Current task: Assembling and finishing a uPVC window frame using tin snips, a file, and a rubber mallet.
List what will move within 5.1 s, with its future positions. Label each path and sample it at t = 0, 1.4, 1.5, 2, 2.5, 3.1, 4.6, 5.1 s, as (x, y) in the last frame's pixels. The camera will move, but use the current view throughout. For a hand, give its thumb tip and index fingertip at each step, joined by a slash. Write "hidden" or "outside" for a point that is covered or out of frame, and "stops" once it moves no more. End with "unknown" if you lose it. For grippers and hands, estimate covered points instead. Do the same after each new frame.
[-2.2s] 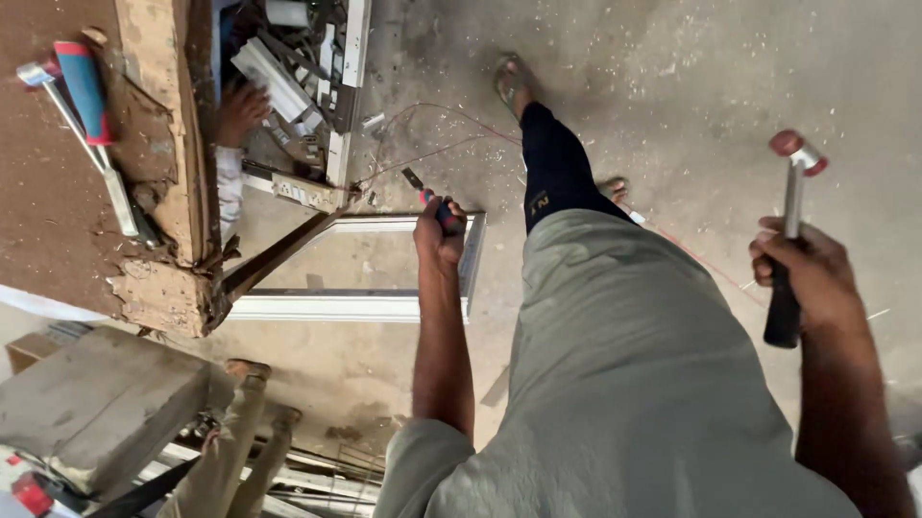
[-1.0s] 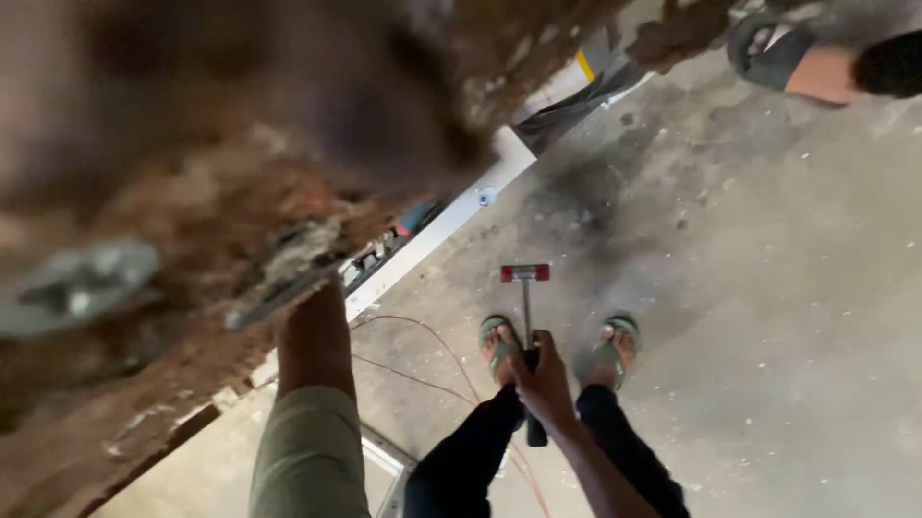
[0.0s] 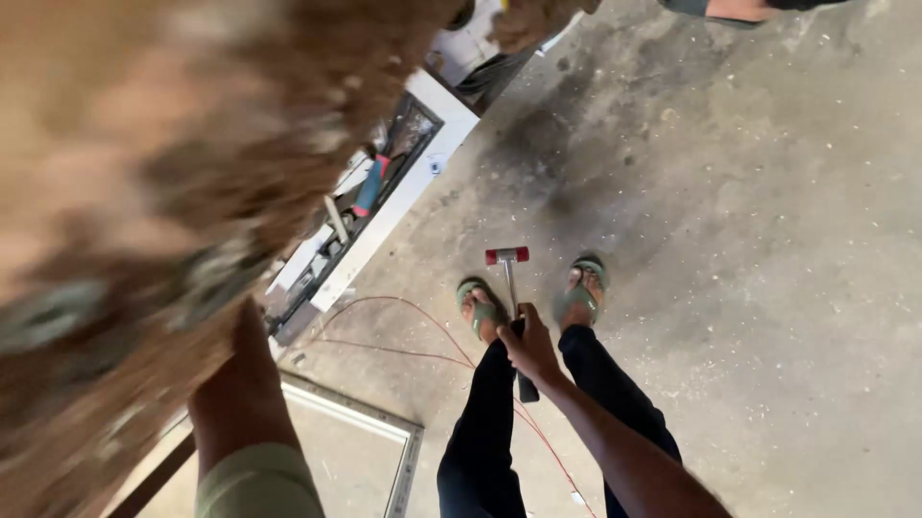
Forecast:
red-faced mallet with black grip: (516, 317) (691, 517) outside hidden hidden hidden outside outside
long chisel with blue and red handle: hidden (302, 376) (491, 515) hidden hidden hidden outside outside
left hand: (251, 170)/(219, 157) (250, 408)/(238, 401) (415, 517)/(392, 488) unknown
right hand: (501, 327)/(515, 318) outside outside unknown

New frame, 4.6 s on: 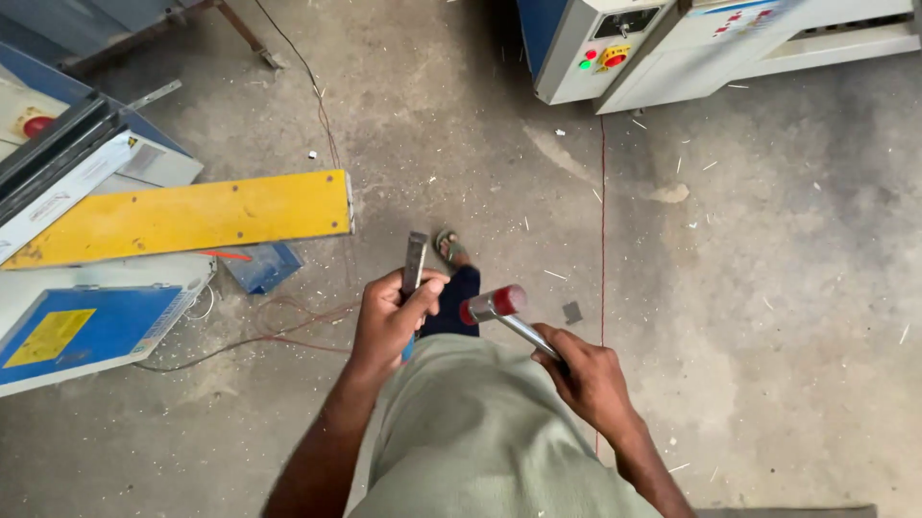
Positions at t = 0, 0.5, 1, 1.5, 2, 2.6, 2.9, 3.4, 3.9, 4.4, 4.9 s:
red-faced mallet with black grip: (530, 337) (538, 55) outside outside outside outside outside outside (502, 31) (500, 48) (584, 169)
long chisel with blue and red handle: (411, 295) (486, 19) outside outside outside outside outside (499, 2) (512, 38) (503, 34) (592, 160)
white uPVC window frame: hidden outside outside outside outside outside outside outside outside (405, 146) (542, 321)
left hand: (429, 280)/(439, 280) (497, 42)/(505, 26) outside outside outside outside outside outside (499, 45)/(510, 47) (499, 58)/(499, 51) (587, 180)/(584, 167)
right hand: (534, 355)/(536, 326) (541, 83)/(539, 47) outside outside outside outside outside unknown

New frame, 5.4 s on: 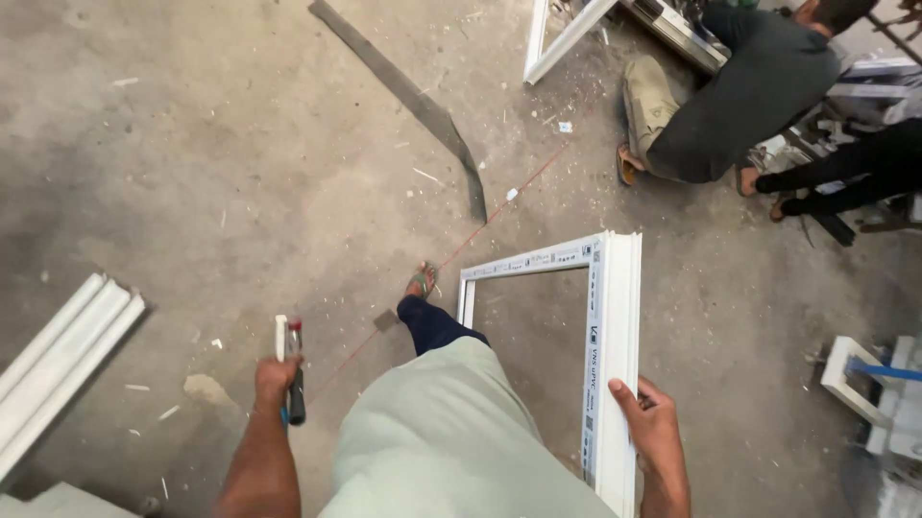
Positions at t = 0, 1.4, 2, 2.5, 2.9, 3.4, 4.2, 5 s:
red-faced mallet with black grip: (294, 371) outside outside outside outside outside outside outside
long chisel with blue and red handle: (281, 367) outside outside outside outside outside outside outside
white uPVC window frame: (545, 367) outside outside outside outside outside outside outside
left hand: (303, 365)/(293, 377) outside outside outside outside outside outside outside
right hand: (617, 392)/(617, 387) outside outside outside outside outside outside outside

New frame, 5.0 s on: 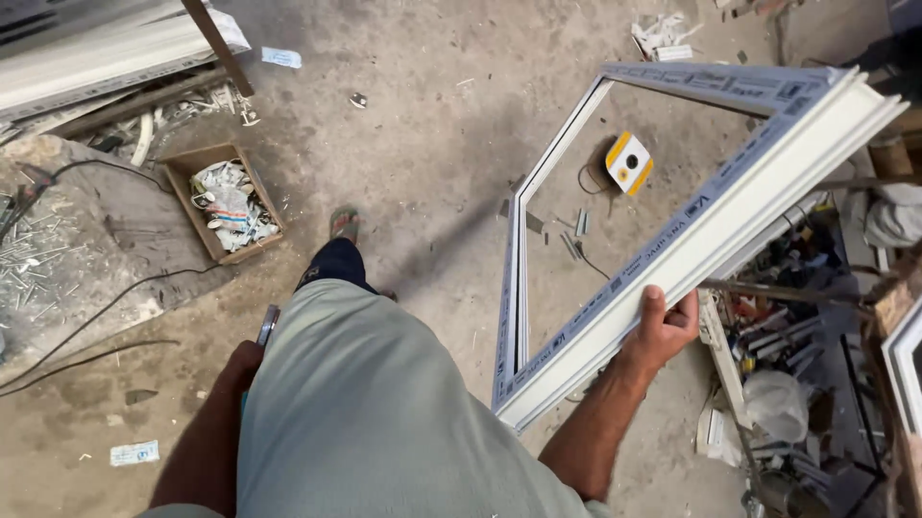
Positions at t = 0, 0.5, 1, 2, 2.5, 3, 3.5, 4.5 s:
red-faced mallet with black grip: (200, 348) (273, 269) (332, 51) outside outside outside outside outside
long chisel with blue and red handle: (258, 353) (266, 254) (314, 46) outside outside outside outside outside
white uPVC window frame: (655, 223) (596, 126) outside outside outside stops
left hand: (273, 347)/(264, 359) (288, 254)/(278, 263) (342, 36)/(326, 49) outside outside outside outside outside
right hand: (654, 285)/(669, 266) (672, 173)/(645, 196) (657, 45)/(703, 21) outside outside outside outside outside

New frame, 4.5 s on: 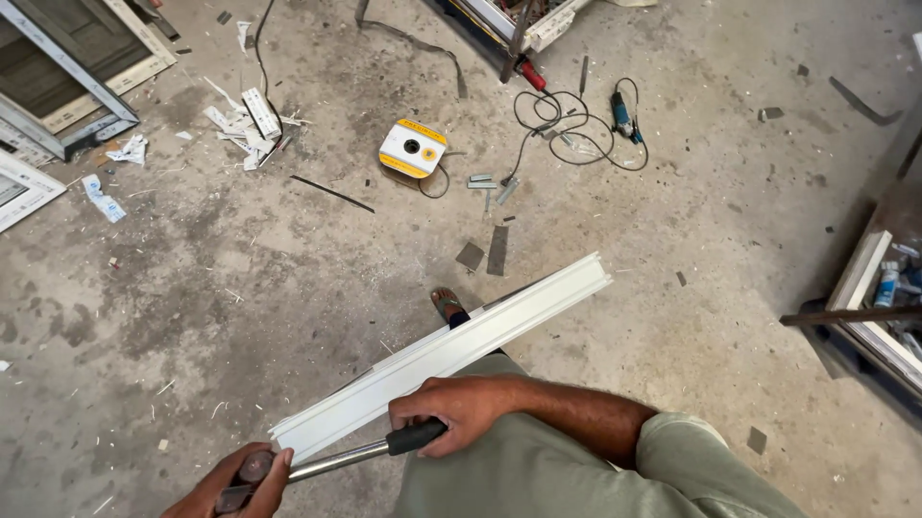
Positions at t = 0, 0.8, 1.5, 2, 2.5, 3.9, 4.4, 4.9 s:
red-faced mallet with black grip: (339, 460) (380, 359) (404, 328) (466, 317) (471, 333) (477, 338) (476, 338) (464, 339)
long chisel with blue and red handle: (235, 498) (310, 420) (352, 396) (348, 373) (336, 388) (351, 369) stops
left hand: (283, 450)/(272, 457) (278, 415)/(281, 374) (386, 379)/(370, 385) (364, 347)/(352, 353) (347, 358)/(341, 372) (370, 345)/(363, 343) stops
right hand: (425, 456)/(406, 436) (387, 422)/(373, 386) (410, 399)/(405, 360) (441, 369)/(456, 357) (453, 376)/(475, 372) (453, 388)/(480, 381) (452, 382)/(475, 376) (444, 376)/(468, 375)

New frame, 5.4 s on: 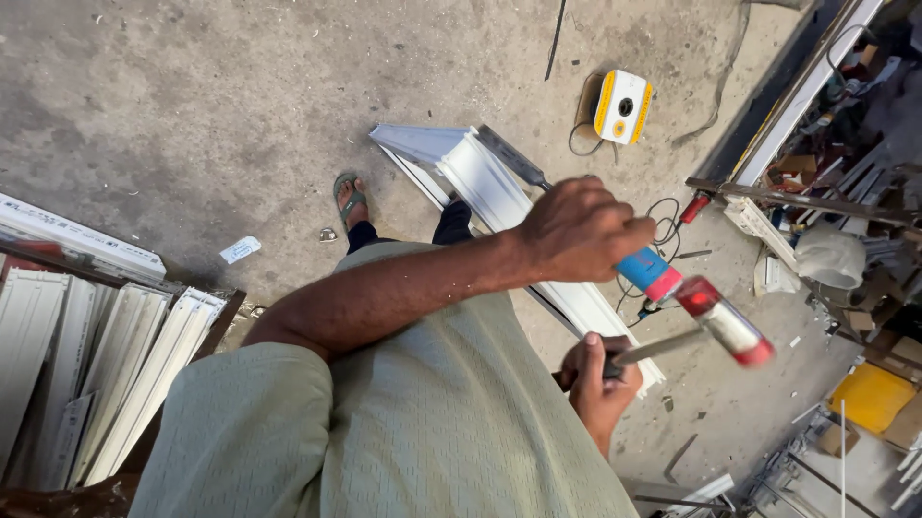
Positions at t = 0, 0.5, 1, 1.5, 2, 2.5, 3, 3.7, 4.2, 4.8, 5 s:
red-faced mallet with black grip: (655, 350) (701, 443) (652, 319) (667, 339) (646, 345) (602, 312) (674, 391) (675, 345) (703, 371) (704, 451) (676, 422)
long chisel with blue and red handle: (579, 214) (581, 214) (580, 240) (566, 231) (567, 223) (570, 217) (567, 221) (569, 216) (557, 242) stops
left hand: (627, 238)/(630, 232) (619, 234)/(627, 228) (635, 278)/(632, 268) (618, 263)/(624, 251) (628, 259)/(628, 244) (616, 245)/(627, 230) (604, 228)/(616, 221) (627, 262)/(639, 239) (619, 278)/(620, 265) stops
right hand: (591, 335)/(590, 352) (738, 443)/(699, 418) (610, 315)/(606, 326) (613, 331)/(610, 340) (601, 343)/(599, 353) (562, 340)/(561, 359) (615, 354)/(605, 362) (612, 333)/(612, 342) (630, 354)/(630, 358) (697, 421)/(697, 418) (631, 361)/(626, 363)

